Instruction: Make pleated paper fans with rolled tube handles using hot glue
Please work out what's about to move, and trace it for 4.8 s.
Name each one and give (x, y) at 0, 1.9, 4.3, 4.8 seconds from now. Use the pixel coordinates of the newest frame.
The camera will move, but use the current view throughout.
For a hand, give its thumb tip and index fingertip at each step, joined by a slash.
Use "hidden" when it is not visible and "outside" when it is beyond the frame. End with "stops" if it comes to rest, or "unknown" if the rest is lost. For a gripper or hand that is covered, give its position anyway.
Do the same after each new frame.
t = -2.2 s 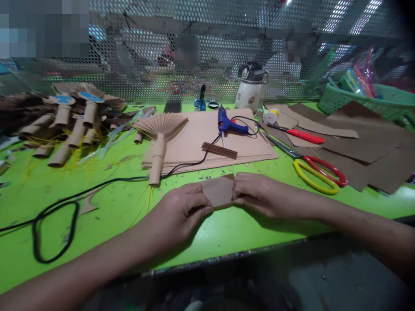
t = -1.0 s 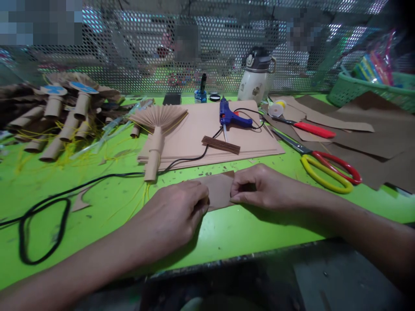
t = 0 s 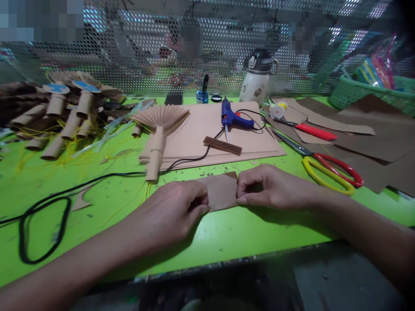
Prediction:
left hand: (205, 205)/(199, 214) (199, 219)/(215, 215) (195, 235)/(214, 233) (176, 243)/(205, 222)
right hand: (242, 202)/(245, 204) (242, 207)/(224, 212) (254, 217)/(240, 207) (256, 213)/(244, 209)

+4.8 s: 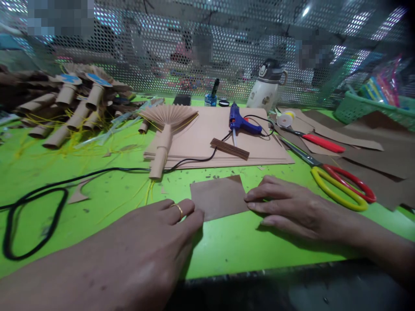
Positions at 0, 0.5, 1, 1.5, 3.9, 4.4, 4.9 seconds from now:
small brown paper sheet: (219, 198) (220, 197) (227, 194) (228, 222) (220, 216) stops
left hand: (177, 248)/(210, 226) (203, 223)/(215, 225) (207, 207)/(210, 211) (215, 201)/(205, 208) (206, 197)/(206, 206) (206, 206)/(207, 214) (202, 208)/(208, 211)
right hand: (265, 222)/(252, 216) (254, 218)/(246, 214) (253, 203)/(245, 208) (251, 202)/(246, 198) (235, 195)/(238, 202) (241, 200)/(240, 206) (243, 201)/(246, 210)

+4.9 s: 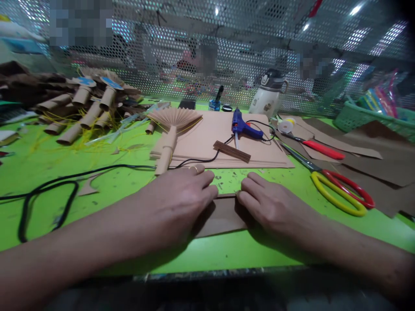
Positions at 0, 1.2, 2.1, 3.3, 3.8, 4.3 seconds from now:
small brown paper sheet: (222, 215) (229, 210) (231, 206) (228, 190) stops
left hand: (205, 205)/(210, 209) (231, 200)/(225, 206) (212, 193)/(203, 203) (207, 195)/(213, 207) (210, 198)/(208, 208) (210, 198)/(209, 205)
right hand: (244, 201)/(246, 210) (239, 201)/(239, 207) (244, 183)/(258, 204) (245, 200)/(245, 208) (238, 199)/(237, 206) (239, 198)/(242, 203)

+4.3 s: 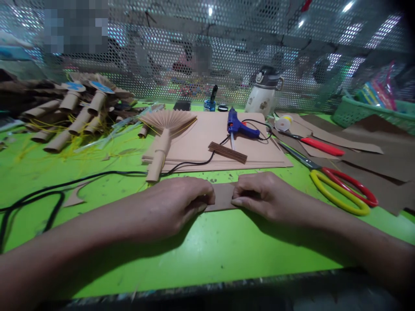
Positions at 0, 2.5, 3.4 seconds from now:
left hand: (204, 204)/(204, 211) (183, 226)/(203, 232) (204, 211)/(200, 220)
right hand: (235, 202)/(239, 207) (259, 213)/(244, 219) (241, 208)/(240, 213)

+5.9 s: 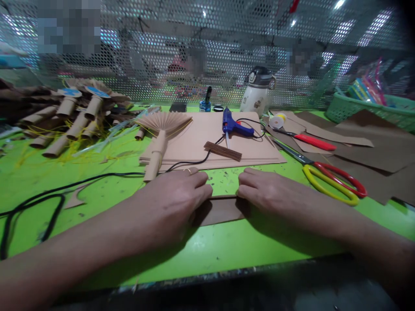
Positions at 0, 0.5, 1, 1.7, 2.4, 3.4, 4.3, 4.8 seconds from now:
small brown paper sheet: (222, 210) (212, 212) (219, 217) (223, 203) (222, 185) (220, 193) stops
left hand: (206, 202)/(203, 209) (221, 194)/(203, 213) (219, 202)/(213, 212) (214, 195)/(212, 207) (203, 178)/(206, 184) (199, 195)/(199, 201) (204, 192)/(203, 200) (207, 196)/(213, 199)
right hand: (245, 202)/(246, 206) (242, 193)/(239, 202) (231, 202)/(229, 205) (240, 195)/(233, 205) (245, 180)/(248, 188) (239, 195)/(238, 201) stops

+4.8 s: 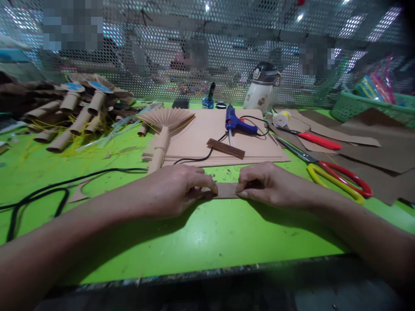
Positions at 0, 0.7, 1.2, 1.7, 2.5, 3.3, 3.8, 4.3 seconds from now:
small brown paper sheet: (225, 191) (223, 191) (221, 191) (218, 192) (221, 192) (227, 192) (227, 200) (227, 201)
left hand: (209, 193)/(216, 196) (194, 193)/(217, 199) (187, 194)/(219, 200) (192, 196)/(203, 203) (195, 202)/(200, 203) (210, 182)/(206, 193) (221, 189)/(216, 195) (225, 195)/(217, 197)
right hand: (243, 195)/(242, 199) (240, 193)/(236, 195) (244, 197)/(227, 202) (254, 201)/(230, 202) (252, 203)/(244, 208) (247, 184)/(245, 191) (236, 191)/(233, 197) (232, 201)/(234, 202)

